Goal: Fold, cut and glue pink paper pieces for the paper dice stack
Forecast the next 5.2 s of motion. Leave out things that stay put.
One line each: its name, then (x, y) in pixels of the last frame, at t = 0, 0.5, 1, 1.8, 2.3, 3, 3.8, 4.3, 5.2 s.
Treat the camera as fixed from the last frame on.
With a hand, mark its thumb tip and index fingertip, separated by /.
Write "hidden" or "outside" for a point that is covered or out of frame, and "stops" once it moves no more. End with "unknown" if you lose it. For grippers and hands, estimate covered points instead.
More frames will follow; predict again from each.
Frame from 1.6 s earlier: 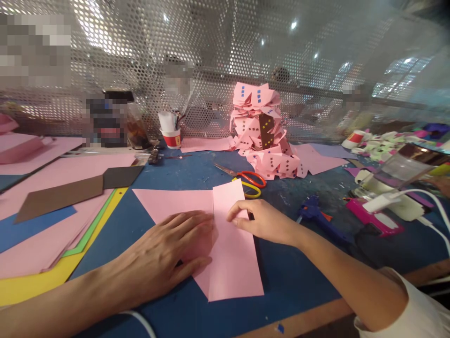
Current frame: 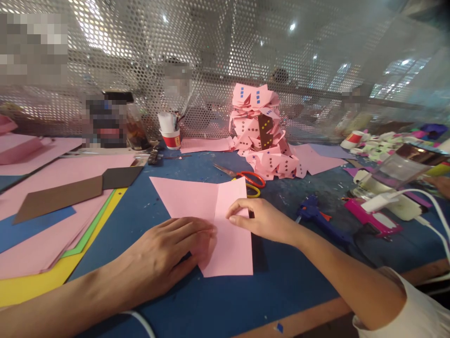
left hand: (199, 251)/(215, 242) (201, 251)/(215, 243) (198, 255)/(214, 248) (199, 253)/(210, 249) (197, 248)/(212, 237) (199, 255)/(210, 254) (191, 265)/(211, 255) (191, 269)/(214, 258) (186, 272)/(209, 264)
right hand: (232, 221)/(227, 220) (237, 230)/(228, 233) (234, 226)/(227, 227) (236, 234)/(226, 236) (228, 230)/(221, 224) (236, 245)/(224, 244) (232, 242)/(222, 238) (233, 244)/(225, 243) (232, 259)/(221, 255)

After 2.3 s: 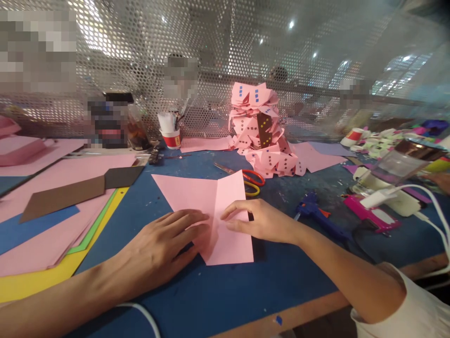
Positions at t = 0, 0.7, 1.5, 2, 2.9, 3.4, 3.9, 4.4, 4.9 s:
folded pink paper triangle: (192, 202) (191, 203) (191, 205) (191, 207) (192, 208) (192, 208) (192, 209) (191, 209) (181, 203)
pink paper strip: (232, 219) (231, 219) (231, 222) (232, 222) (234, 230) (235, 230) (235, 232) (235, 233) (222, 249)
left hand: (198, 244)/(212, 233) (199, 251)/(210, 250) (192, 260)/(212, 251) (192, 264)/(214, 253) (187, 268)/(209, 259) (187, 267)/(208, 260) (185, 270)/(204, 265) (186, 270)/(208, 264) (187, 264)/(201, 216)
right hand: (228, 226)/(221, 221) (236, 241)/(224, 240) (232, 238)/(222, 234) (233, 241)/(225, 240) (232, 254)/(221, 251) (239, 254)/(226, 254) (238, 263)/(226, 261) (242, 257)/(228, 258) (237, 257)/(219, 267)

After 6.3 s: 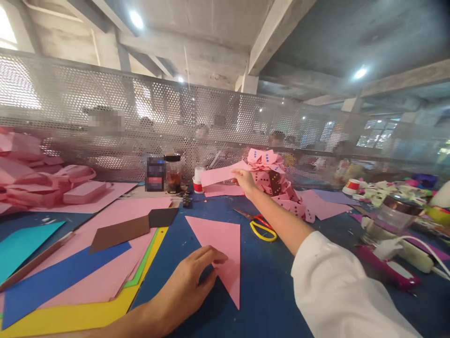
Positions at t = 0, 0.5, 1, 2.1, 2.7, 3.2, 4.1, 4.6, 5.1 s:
folded pink paper triangle: (221, 249) (221, 242) (222, 242) (222, 244) (233, 220) (219, 245) (240, 275) (241, 284) (240, 288)
pink paper strip: (224, 174) (221, 182) (219, 189) (227, 191) stops
left hand: (213, 269)/(228, 265) (216, 269)/(230, 263) (217, 270)/(232, 265) (222, 274)/(233, 270) (222, 261)/(226, 255) (216, 248)/(207, 258) (212, 240)/(208, 229) (209, 257)/(214, 256) (232, 253)/(236, 251)

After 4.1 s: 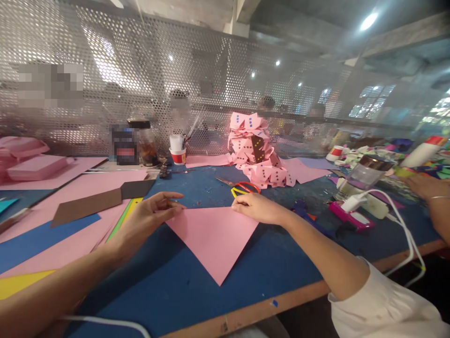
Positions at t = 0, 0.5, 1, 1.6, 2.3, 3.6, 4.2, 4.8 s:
folded pink paper triangle: (214, 235) (217, 242) (217, 245) (217, 245) (217, 243) (216, 239) stops
left hand: (183, 205)/(182, 196) (183, 221)/(190, 221) (208, 217)/(213, 215) (209, 215)/(213, 211) (211, 214)/(213, 210) (213, 214)/(213, 209) (213, 213)/(212, 209) (214, 214)/(215, 214)
right hand: (234, 207)/(235, 214) (231, 214)/(231, 215) (221, 214)/(220, 215) (225, 214)/(221, 212) (225, 213)/(225, 211) (245, 210)/(241, 209) (256, 207)/(249, 206) (250, 207)/(243, 208)

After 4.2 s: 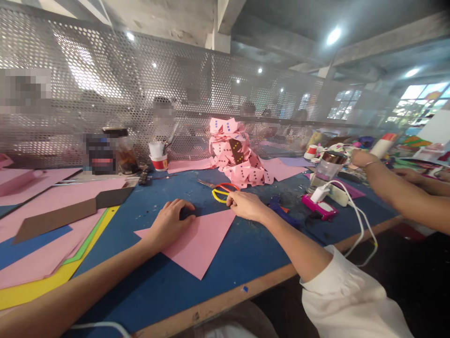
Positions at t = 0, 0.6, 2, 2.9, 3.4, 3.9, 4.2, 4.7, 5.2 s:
left hand: (192, 215)/(192, 211) (193, 216)/(195, 215) (198, 214)/(201, 207) (184, 218)/(196, 203) (169, 222)/(181, 202) (156, 225)/(167, 204) (150, 226)/(161, 206) (142, 228)/(153, 205) (139, 227)/(149, 205)
right hand: (234, 206)/(229, 206) (228, 206)/(222, 207) (219, 211)/(218, 213) stops

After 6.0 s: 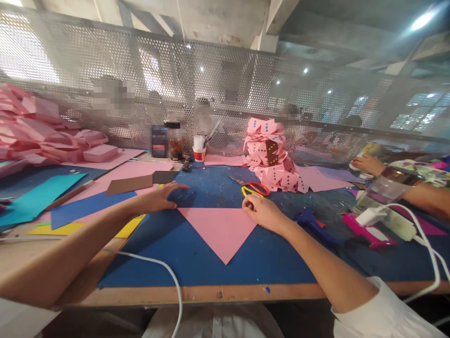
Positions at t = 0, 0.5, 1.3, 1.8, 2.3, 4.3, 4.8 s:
folded pink paper triangle: (222, 228) (223, 229) (223, 229) (226, 214) (221, 212) (193, 206) (195, 211)
left hand: (174, 205)/(188, 188) (189, 206)/(196, 190) (194, 213)/(199, 202) (193, 189)/(196, 174) (203, 198)/(210, 190) unknown
right hand: (247, 208)/(246, 209) (245, 205)/(244, 208) (223, 248)/(218, 221) (237, 197)/(237, 197) (241, 191)/(246, 203) (232, 219)/(225, 215) (232, 212)/(228, 212)

